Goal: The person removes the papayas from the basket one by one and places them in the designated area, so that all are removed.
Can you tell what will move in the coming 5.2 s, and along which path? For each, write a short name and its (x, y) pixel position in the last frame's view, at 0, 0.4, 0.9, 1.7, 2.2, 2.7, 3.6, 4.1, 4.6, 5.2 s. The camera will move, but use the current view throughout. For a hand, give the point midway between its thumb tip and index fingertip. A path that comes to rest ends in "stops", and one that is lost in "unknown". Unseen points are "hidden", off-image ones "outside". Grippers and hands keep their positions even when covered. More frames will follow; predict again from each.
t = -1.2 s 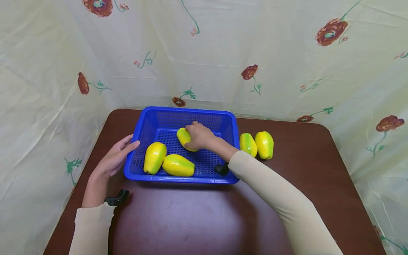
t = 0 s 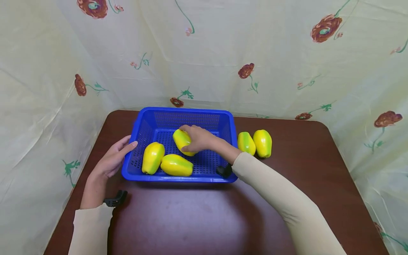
yellow-green papaya: (184, 142) (188, 140) (193, 137) (200, 136) (208, 134) (217, 132) (237, 134) (247, 139) (260, 140) (272, 141)
right hand: (178, 139) (183, 137) (188, 134) (195, 132) (205, 130) (214, 129) (236, 130) (249, 133) (260, 136) (273, 137)

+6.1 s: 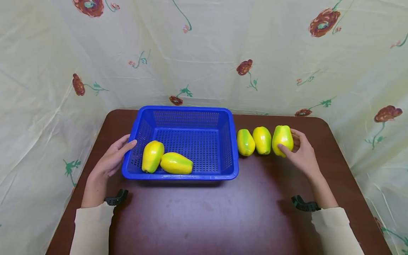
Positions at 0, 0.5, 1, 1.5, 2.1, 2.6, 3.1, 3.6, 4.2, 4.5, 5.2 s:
right hand: (286, 138) (284, 140) (284, 140) (284, 138) (285, 138) (287, 140) (284, 142) (285, 137) (268, 132) (254, 130) (225, 135)

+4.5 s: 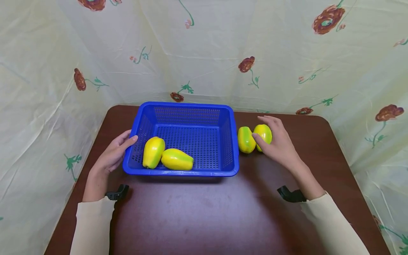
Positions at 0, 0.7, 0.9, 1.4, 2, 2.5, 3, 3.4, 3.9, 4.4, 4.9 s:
yellow-green papaya: (177, 159) (177, 159) (177, 159) (177, 159) (177, 159) (177, 159) (177, 159) (177, 159) (178, 160) (181, 157) (187, 152)
right hand: (255, 127) (226, 133) (218, 135) (200, 138) (187, 142) (177, 148) (171, 150) (167, 155) (169, 158) (172, 155) (180, 150)

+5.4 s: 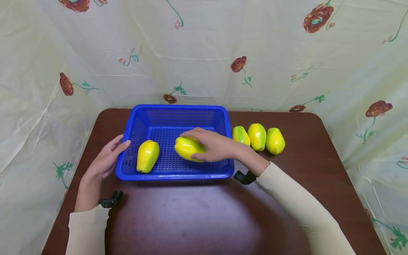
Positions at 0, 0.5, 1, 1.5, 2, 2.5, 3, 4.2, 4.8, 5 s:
yellow-green papaya: (191, 149) (199, 148) (210, 144) (224, 146) (241, 147) (247, 158) (249, 163) stops
right hand: (183, 147) (194, 145) (208, 140) (225, 141) (245, 143) (252, 154) (254, 159) stops

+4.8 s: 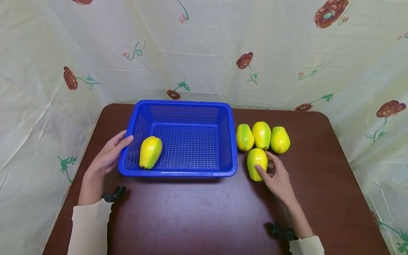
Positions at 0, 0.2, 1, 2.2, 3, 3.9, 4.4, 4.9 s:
yellow-green papaya: (257, 164) (256, 164) (256, 156) stops
right hand: (261, 160) (260, 159) (264, 158) (246, 146) (219, 144) (191, 140) (173, 143) (161, 147)

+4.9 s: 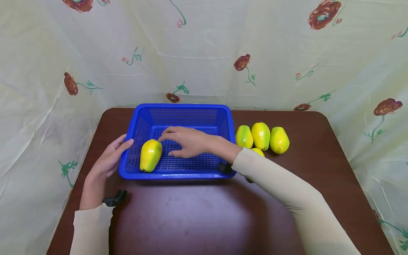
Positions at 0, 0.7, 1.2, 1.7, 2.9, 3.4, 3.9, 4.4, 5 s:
yellow-green papaya: (150, 155) (150, 155) (149, 159) (154, 158) (162, 154) (170, 152) (180, 150) (180, 156) (191, 152)
right hand: (161, 150) (142, 156) (145, 160) (151, 158) (155, 154) (164, 153) (175, 152) (176, 157) (187, 152)

